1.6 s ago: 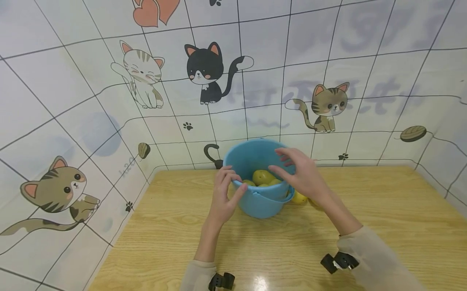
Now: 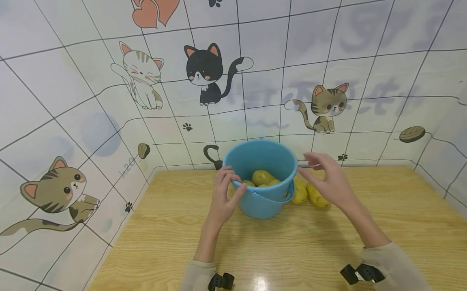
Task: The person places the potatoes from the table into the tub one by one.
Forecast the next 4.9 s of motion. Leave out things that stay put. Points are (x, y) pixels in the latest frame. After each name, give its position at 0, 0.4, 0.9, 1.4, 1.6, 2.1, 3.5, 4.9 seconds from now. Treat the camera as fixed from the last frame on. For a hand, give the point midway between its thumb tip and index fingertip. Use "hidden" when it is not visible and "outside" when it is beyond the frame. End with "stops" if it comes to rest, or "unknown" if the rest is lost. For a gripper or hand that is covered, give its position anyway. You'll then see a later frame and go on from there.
yellow potato: (318, 196) (318, 196) (318, 196) (318, 196) (318, 196) (318, 194) (318, 183) (310, 155)
right hand: (306, 163) (313, 166) (319, 173) (321, 180) (320, 183) (320, 189) (322, 181) (314, 154)

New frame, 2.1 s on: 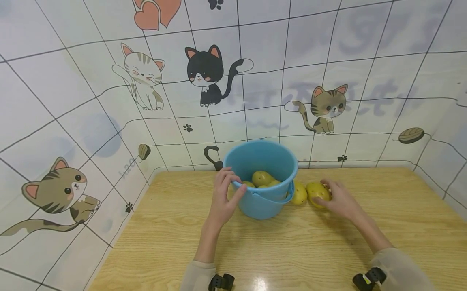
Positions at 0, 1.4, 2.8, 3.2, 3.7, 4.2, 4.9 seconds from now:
yellow potato: (318, 194) (319, 183) (310, 155) (299, 152) (283, 155) (271, 174) (259, 176)
right hand: (320, 190) (322, 181) (314, 155) (303, 152) (287, 155) (284, 157) (292, 159)

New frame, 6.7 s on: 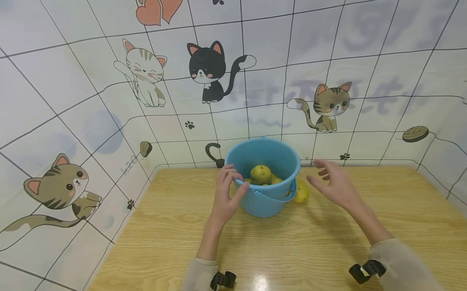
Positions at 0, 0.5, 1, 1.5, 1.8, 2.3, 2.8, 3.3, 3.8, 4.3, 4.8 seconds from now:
yellow potato: (301, 192) (301, 192) (301, 192) (301, 189) (301, 188) (303, 187) (308, 185) (313, 177) (315, 166) (313, 155) (302, 151)
right hand: (314, 169) (311, 175) (307, 181) (301, 186) (299, 187) (302, 187) (309, 183) (315, 175) (318, 164) (316, 154) (307, 151)

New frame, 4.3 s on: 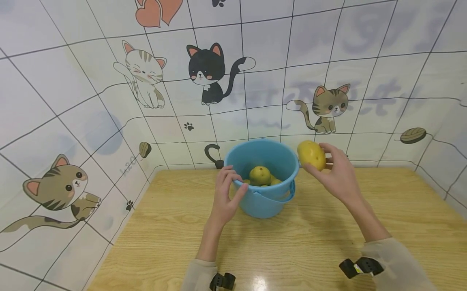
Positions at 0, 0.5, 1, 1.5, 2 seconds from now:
yellow potato: (312, 156) (301, 152) (290, 153) (277, 172) (278, 171)
right hand: (315, 155) (305, 152) (293, 152) (292, 156) (294, 160)

